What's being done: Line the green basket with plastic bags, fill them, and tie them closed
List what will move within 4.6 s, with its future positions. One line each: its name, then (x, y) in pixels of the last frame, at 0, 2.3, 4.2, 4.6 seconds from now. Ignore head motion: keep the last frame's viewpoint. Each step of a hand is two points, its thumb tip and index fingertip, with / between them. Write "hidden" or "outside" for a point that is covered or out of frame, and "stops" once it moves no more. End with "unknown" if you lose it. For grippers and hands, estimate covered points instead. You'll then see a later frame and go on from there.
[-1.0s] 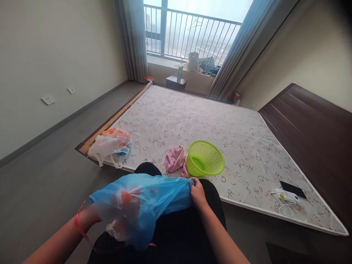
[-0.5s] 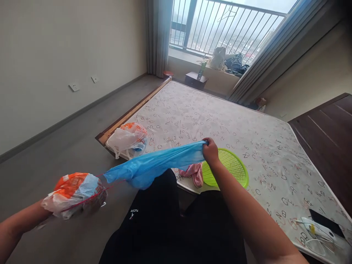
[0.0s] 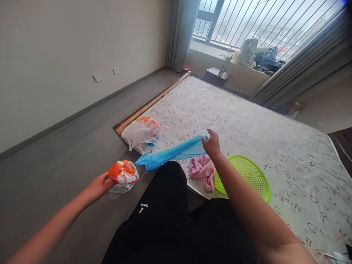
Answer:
large blue plastic bag: (173, 153) (209, 162) stops
white and orange plastic bag: (142, 133) (140, 133) (168, 90) (165, 79)
bunch of red, blue and white bags: hidden (155, 141) (171, 127) (171, 127)
right hand: (203, 138)/(205, 130) (201, 193)/(199, 193) (199, 192)/(197, 190) (200, 192)/(197, 190)

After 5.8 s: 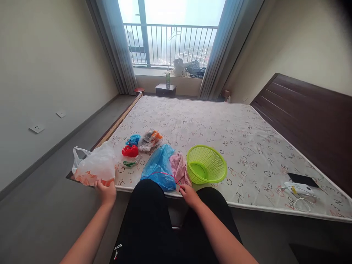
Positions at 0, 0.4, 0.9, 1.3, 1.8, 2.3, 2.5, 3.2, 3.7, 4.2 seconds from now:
white and orange plastic bag: (150, 141) (150, 141) (150, 141) (150, 141) (150, 141) (150, 141) (150, 141) (150, 141) (153, 141) (156, 167)
red string: (167, 175) (169, 175) (169, 177) (170, 173) (168, 174) (177, 193) (180, 192) (178, 181) stops
left hand: (112, 181)/(102, 177) (153, 181)/(149, 170) (154, 182)/(152, 178) (155, 182)/(154, 179) (150, 178)/(151, 176) (153, 179)/(154, 179) (153, 179)/(154, 180) (151, 160)/(148, 152) (149, 151)/(149, 151) (147, 168)/(146, 167)
right hand: (179, 189)/(178, 192) (183, 182)/(181, 186) (187, 180)/(184, 183) (188, 180)/(184, 183) (189, 179)/(185, 182) (203, 203)/(199, 198) (205, 199)/(201, 194) (206, 196)/(202, 195) stops

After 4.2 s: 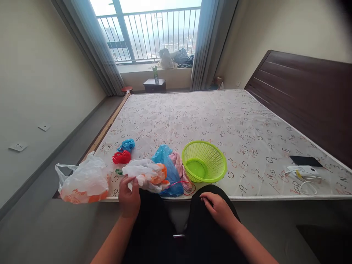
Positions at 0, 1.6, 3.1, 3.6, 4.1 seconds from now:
white and orange plastic bag: (146, 175) (177, 244) (191, 212) (191, 214) (189, 220)
black plastic bag: hidden hidden hidden (146, 169) (132, 181)
left hand: (135, 178)/(135, 177) (181, 258)/(184, 251) unknown
right hand: (204, 199)/(199, 198) (178, 241)/(173, 228) (217, 205)/(217, 195) (216, 207)/(215, 193) (188, 179)/(189, 177)

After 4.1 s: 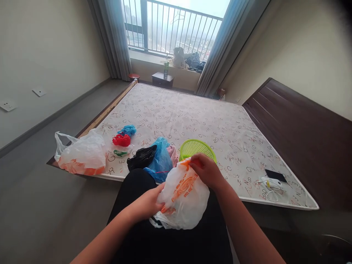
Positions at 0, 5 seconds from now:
white and orange plastic bag: (183, 195) (169, 154)
white and orange plastic bag: (83, 154) (131, 193)
bunch of red, blue and white bags: (122, 139) (182, 186)
left hand: (169, 207)/(173, 187) (132, 212)/(134, 189)
right hand: (190, 163)/(190, 163) (190, 210)/(187, 216)

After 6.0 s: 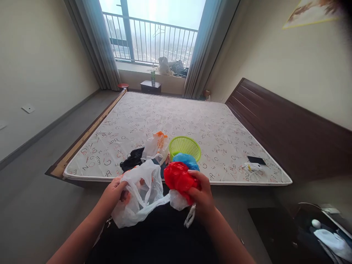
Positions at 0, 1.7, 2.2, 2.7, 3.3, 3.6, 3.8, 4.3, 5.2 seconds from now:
white and orange plastic bag: (140, 193) (182, 192) (167, 203) (171, 203) (169, 199) (172, 199) (170, 200) (170, 202) (174, 210)
left hand: (130, 179)/(128, 189) (162, 190)/(171, 192) (146, 204)/(157, 202) (130, 184)/(130, 185) (168, 235)/(168, 231) (180, 238)/(175, 197) (178, 222)/(183, 196) (182, 223)/(181, 227) (179, 256)/(193, 250)

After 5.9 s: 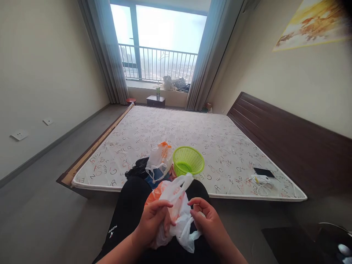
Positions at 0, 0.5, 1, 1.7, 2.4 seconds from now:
left hand: (165, 207)/(171, 207) (166, 212)/(167, 217) (180, 216)/(184, 210) (188, 233)/(190, 234) (184, 217)/(181, 220)
right hand: (190, 208)/(189, 204) (212, 191)/(215, 191) (206, 197)/(202, 187) (185, 200)/(188, 183) (188, 233)/(181, 214)

